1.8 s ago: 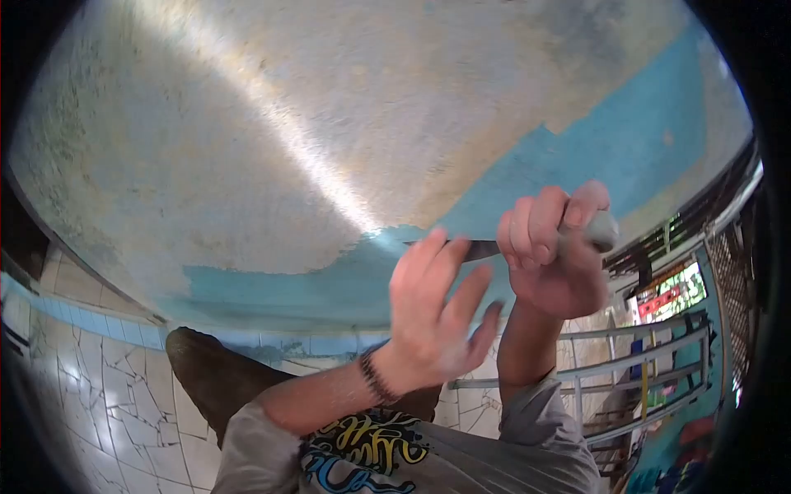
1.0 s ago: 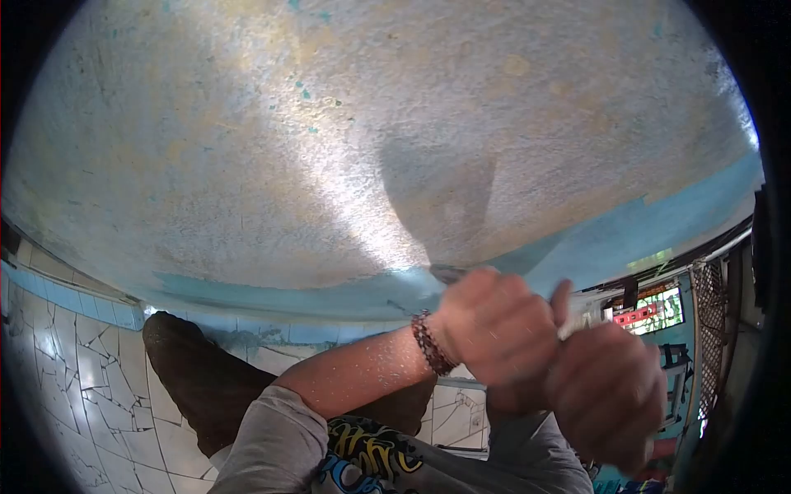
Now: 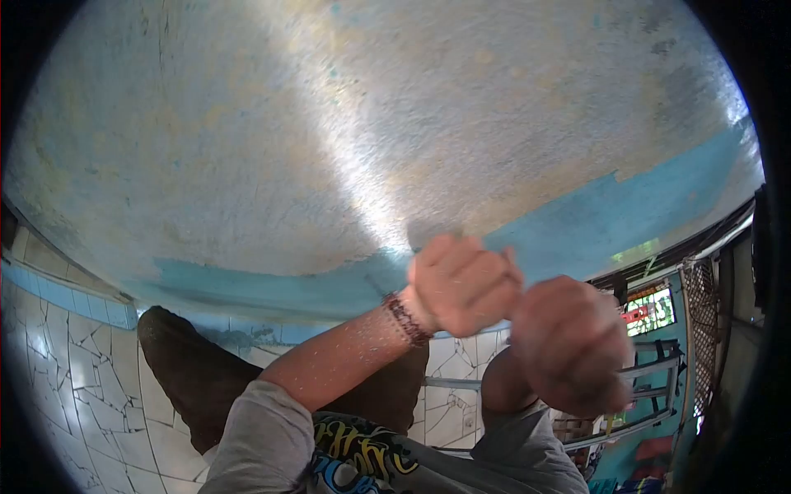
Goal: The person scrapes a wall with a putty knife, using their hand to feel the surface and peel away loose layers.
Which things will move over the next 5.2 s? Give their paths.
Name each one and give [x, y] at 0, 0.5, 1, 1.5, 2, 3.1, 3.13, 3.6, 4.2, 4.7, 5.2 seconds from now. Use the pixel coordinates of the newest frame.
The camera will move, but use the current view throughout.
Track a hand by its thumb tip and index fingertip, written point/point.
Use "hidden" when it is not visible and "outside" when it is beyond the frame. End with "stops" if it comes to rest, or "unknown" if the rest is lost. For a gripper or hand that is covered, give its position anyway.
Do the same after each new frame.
metal putty knife with pale handle: [473, 285] [521, 324] [524, 326] [526, 329] [500, 330] [522, 330] [537, 333] [518, 325] [512, 338] [436, 328] [467, 337]
left hand: [499, 252]/[487, 292] [504, 263]/[489, 303] [478, 261]/[463, 300] [514, 266]/[493, 310] [486, 284]/[471, 305] [510, 284]/[497, 298] [513, 282]/[498, 299] [503, 276]/[489, 302] [492, 293]/[479, 300] [456, 301]/[445, 299] [461, 288]/[442, 298]
right hand: [600, 402]/[555, 383] [583, 403]/[560, 396] [565, 391]/[535, 388] [625, 415]/[573, 404] [599, 407]/[558, 399] [610, 406]/[565, 396] [621, 404]/[573, 398] [621, 404]/[565, 396] [607, 431]/[564, 420] [530, 401]/[500, 401] [542, 433]/[508, 423]

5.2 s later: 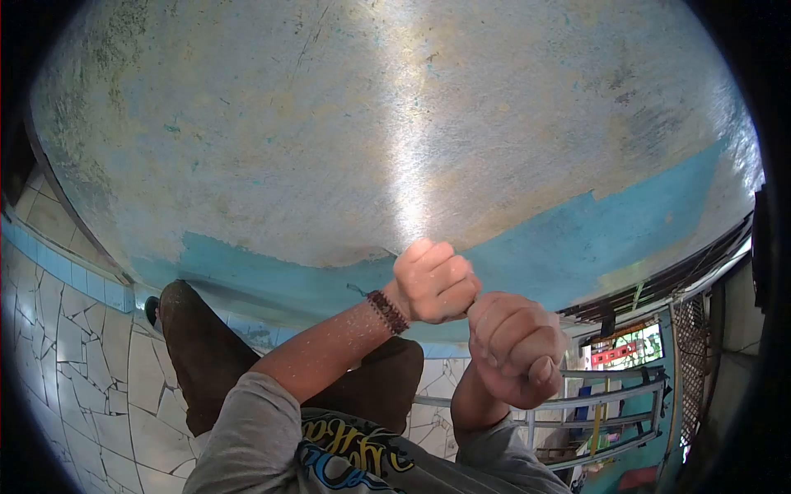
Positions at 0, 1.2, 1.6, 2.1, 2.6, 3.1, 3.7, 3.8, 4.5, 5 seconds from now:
metal putty knife with pale handle: [473, 305] hidden hidden hidden [507, 319] [497, 299] [504, 300] [505, 300] [514, 302] [486, 294]
left hand: [467, 276]/[451, 283] [422, 274]/[414, 284] [405, 276]/[401, 287] [413, 280]/[403, 300] [504, 277]/[491, 302] [489, 279]/[483, 281] [486, 276]/[483, 284] [489, 273]/[482, 289] [498, 261]/[488, 289] [473, 261]/[467, 287]
right hand: [538, 363]/[509, 368] [479, 362]/[454, 360] [446, 335]/[435, 351] [457, 352]/[442, 357] [576, 373]/[543, 375] [577, 328]/[549, 342] [571, 320]/[542, 338] [574, 333]/[544, 348] [595, 351]/[553, 347] [558, 315]/[528, 335]

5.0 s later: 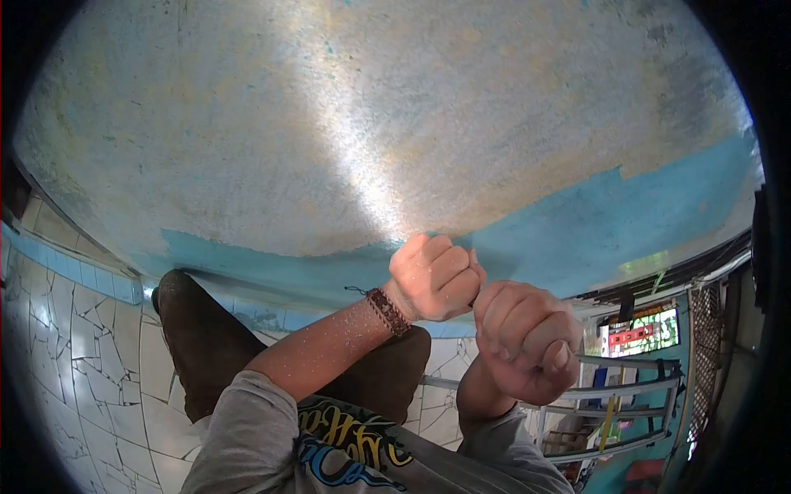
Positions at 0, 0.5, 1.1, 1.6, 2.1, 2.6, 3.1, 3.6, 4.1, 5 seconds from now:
metal putty knife with pale handle: [475, 301] [505, 314] [504, 325] [496, 326] hidden hidden hidden hidden hidden [387, 315]
left hand: [467, 254]/[457, 287] [491, 260]/[476, 295] [495, 265]/[485, 299] [487, 264]/[477, 297] [458, 255]/[448, 290] [455, 265]/[449, 293] [443, 266]/[442, 284] [430, 277]/[426, 297] [431, 272]/[422, 288] [394, 346]/[373, 296]
right hand: [562, 348]/[522, 362] [587, 397]/[544, 384] [583, 408]/[540, 392] [576, 384]/[540, 390] [533, 361]/[500, 370] [517, 374]/[490, 379] [489, 360]/[463, 364] [471, 362]/[450, 363] [471, 356]/[446, 358] [407, 349]/[400, 322]

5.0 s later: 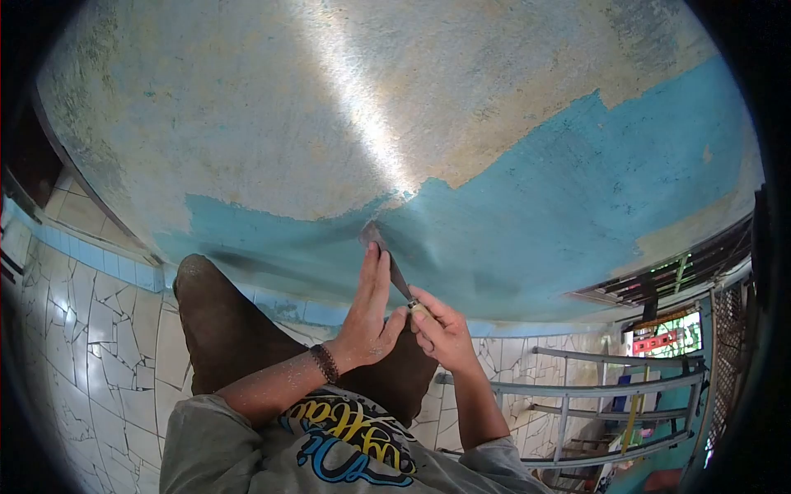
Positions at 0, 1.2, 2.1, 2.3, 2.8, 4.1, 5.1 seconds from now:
metal putty knife with pale handle: [397, 277] [414, 266] [414, 266] [405, 264] [396, 270] [379, 275] [407, 267]
left hand: [403, 307]/[382, 253] [431, 293]/[403, 234] stops
right hand: [417, 314]/[411, 289] [429, 306]/[420, 282] [428, 303]/[418, 278] [422, 299]/[409, 274] [413, 299]/[397, 277] [388, 305]/[370, 281] [422, 299]/[410, 277]

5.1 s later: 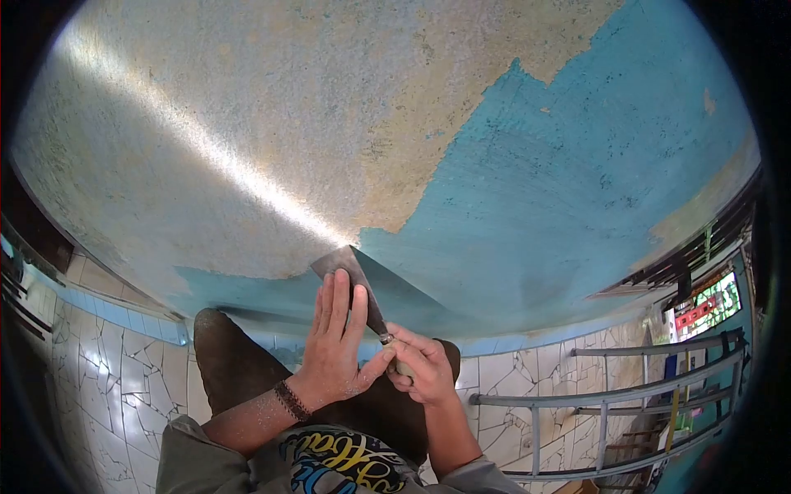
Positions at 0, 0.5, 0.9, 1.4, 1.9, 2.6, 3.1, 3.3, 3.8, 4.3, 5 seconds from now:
metal putty knife with pale handle: [374, 317] [387, 316] [394, 319] [399, 326] [402, 322] [401, 315] [391, 317] [396, 319] [398, 319] [396, 323] [393, 325]
left hand: [392, 350]/[359, 287] [407, 344]/[373, 278] unknown
right hand: [398, 347]/[385, 325] [415, 345]/[401, 324] [423, 349]/[409, 328] [429, 353]/[415, 331] [432, 348]/[418, 328] [428, 343]/[414, 325] [421, 343]/[406, 324] [424, 343]/[409, 324] [425, 339]/[410, 320] [424, 349]/[410, 328] [420, 349]/[405, 329]

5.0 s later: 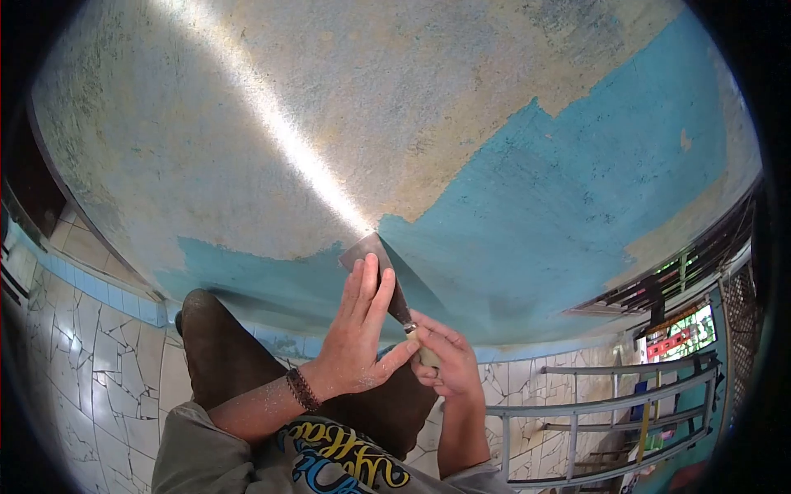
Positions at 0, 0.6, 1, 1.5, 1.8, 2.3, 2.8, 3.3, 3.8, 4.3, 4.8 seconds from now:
metal putty knife with pale handle: [398, 305] [391, 302] [394, 304] [380, 313] [388, 308] [386, 303] [383, 302] [375, 303] [374, 305] [382, 307] [379, 312]
left hand: [413, 342]/[384, 270] [412, 339]/[381, 265] [412, 342]/[380, 269] [402, 328]/[358, 271] [401, 323]/[356, 269] [396, 322]/[354, 266] [402, 326]/[350, 264] [402, 323]/[344, 258] [402, 325]/[345, 261] [407, 329]/[352, 265] [404, 329]/[347, 272]
right hand: [419, 330]/[404, 313] [416, 327]/[401, 310] [415, 331]/[400, 313] [406, 337]/[395, 323] [409, 332]/[398, 318] [408, 330]/[397, 317] [407, 330]/[393, 314] [403, 328]/[387, 311] [406, 329]/[391, 313] [407, 329]/[391, 314] [406, 334]/[390, 319]

